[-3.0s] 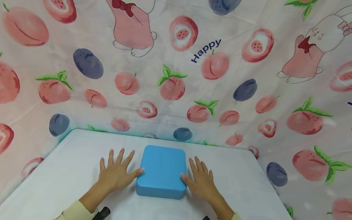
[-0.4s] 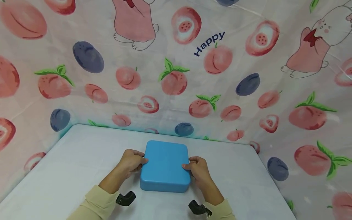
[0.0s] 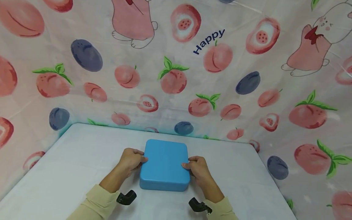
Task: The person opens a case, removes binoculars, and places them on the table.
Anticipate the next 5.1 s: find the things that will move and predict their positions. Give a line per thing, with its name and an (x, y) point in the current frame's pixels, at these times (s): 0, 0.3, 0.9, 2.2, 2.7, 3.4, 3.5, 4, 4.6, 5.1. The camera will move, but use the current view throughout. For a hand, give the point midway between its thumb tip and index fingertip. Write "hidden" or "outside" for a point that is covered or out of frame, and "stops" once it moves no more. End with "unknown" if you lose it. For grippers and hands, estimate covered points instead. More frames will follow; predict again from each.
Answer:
blue square lid: (166, 161) (166, 160) (167, 157) (159, 157) (152, 156) (142, 155) (139, 154) (131, 155) (119, 154) (112, 154)
left hand: (146, 156) (147, 155) (149, 150) (139, 148) (132, 149) (121, 147) (118, 146) (109, 147) (99, 146) (93, 146)
right hand: (186, 161) (186, 162) (187, 162) (182, 155) (176, 155) (167, 152) (165, 152) (158, 151) (147, 150) (141, 150)

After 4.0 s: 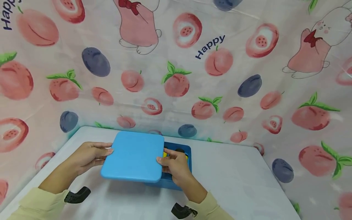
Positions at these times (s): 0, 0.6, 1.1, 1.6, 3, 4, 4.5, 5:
blue square lid: (135, 156) (124, 154) (118, 154) (111, 153) (102, 154) (98, 157) (98, 158) (98, 160)
left hand: (115, 147) (106, 147) (100, 146) (93, 146) unknown
right hand: (161, 152) (151, 151) (145, 151) (139, 150) (130, 151) (125, 153) (124, 155) (123, 157)

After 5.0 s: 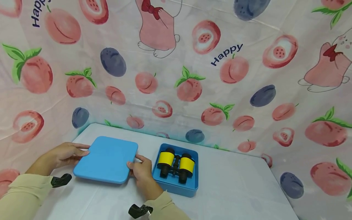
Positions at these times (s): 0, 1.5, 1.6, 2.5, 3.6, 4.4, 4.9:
left hand: (94, 152) (92, 155) (92, 155) (99, 149) (158, 152) (158, 159) (158, 160)
right hand: (132, 158) (132, 161) (132, 162) (132, 156) (171, 150) (172, 163) (172, 164)

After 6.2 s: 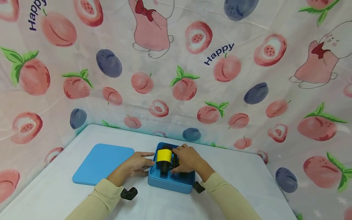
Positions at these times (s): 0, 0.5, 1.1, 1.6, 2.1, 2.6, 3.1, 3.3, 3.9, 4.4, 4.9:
yellow and black binoculars: (174, 160) (176, 156) (181, 155) (188, 153) (197, 154) (204, 155) (211, 156) (214, 156) (223, 157) (226, 158) (227, 160)
right hand: (172, 160) (174, 157) (179, 155) (185, 153) (194, 154) (201, 155) (208, 156) (211, 156) (220, 157) (223, 158) (224, 159)

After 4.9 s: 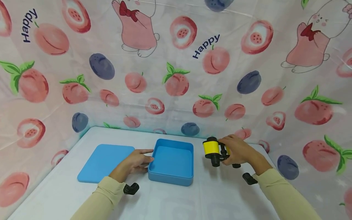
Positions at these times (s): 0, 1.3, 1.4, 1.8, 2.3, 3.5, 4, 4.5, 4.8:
yellow and black binoculars: (223, 152) (224, 154) (224, 154) (223, 155) (224, 157) (224, 160) stops
right hand: (220, 151) (221, 154) (221, 154) (221, 155) (221, 157) (221, 161) stops

